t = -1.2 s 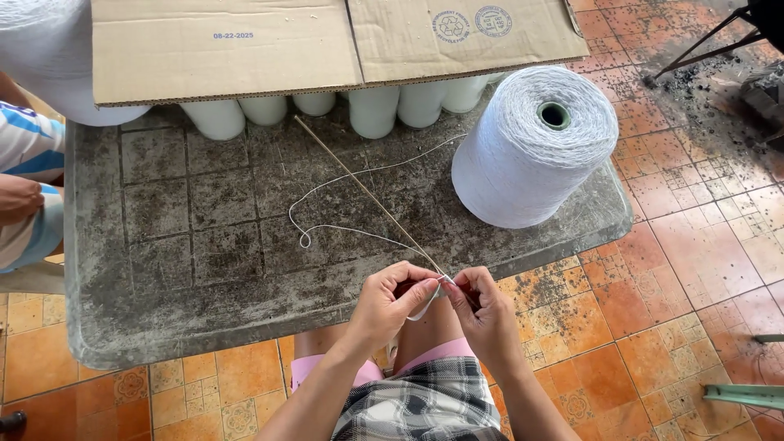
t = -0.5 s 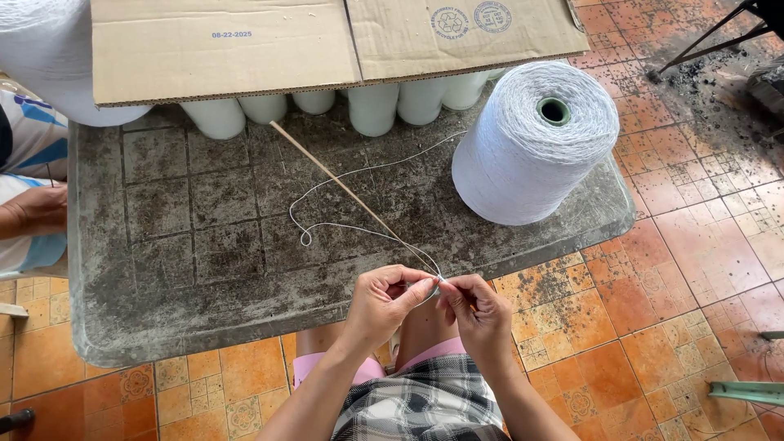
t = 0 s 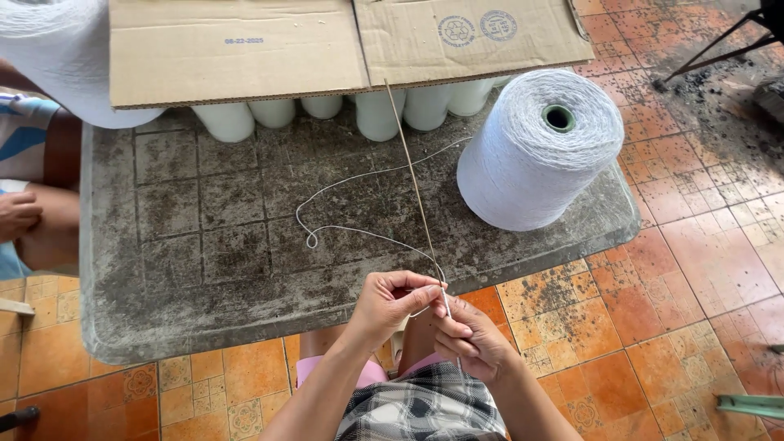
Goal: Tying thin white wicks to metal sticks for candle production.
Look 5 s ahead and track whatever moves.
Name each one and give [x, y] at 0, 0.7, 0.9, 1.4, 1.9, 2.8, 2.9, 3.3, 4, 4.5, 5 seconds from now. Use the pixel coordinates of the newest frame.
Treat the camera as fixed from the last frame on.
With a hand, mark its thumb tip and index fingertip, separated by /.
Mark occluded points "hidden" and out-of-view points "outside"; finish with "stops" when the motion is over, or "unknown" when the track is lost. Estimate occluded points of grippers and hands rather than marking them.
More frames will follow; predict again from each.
thin metal stick: [419, 202] [396, 208] [371, 206] [382, 202] [391, 209] [377, 208] [367, 212] [384, 207] [214, 255] [356, 221] [377, 204]
thin white wick string: [368, 233] [366, 232] [365, 232] [365, 231] [366, 232] [367, 231] [366, 232] [366, 233] [349, 230] stops
left hand: [438, 289]/[443, 290] [432, 287]/[428, 285] [435, 289]/[433, 286] [436, 292]/[429, 288] [429, 288]/[433, 285] [432, 292]/[413, 292] [433, 293]/[413, 290] [428, 284]/[420, 288] [269, 270]/[279, 279] [422, 296]/[410, 300] [424, 278]/[431, 274]
right hand: [446, 295]/[439, 313] [429, 304]/[430, 301] [436, 301]/[438, 304] [431, 304]/[432, 302] [447, 297]/[432, 317] [433, 305]/[428, 328] [433, 306]/[428, 329] [437, 301]/[432, 325] [441, 289]/[436, 264] [410, 318]/[415, 288] [437, 287]/[431, 294]

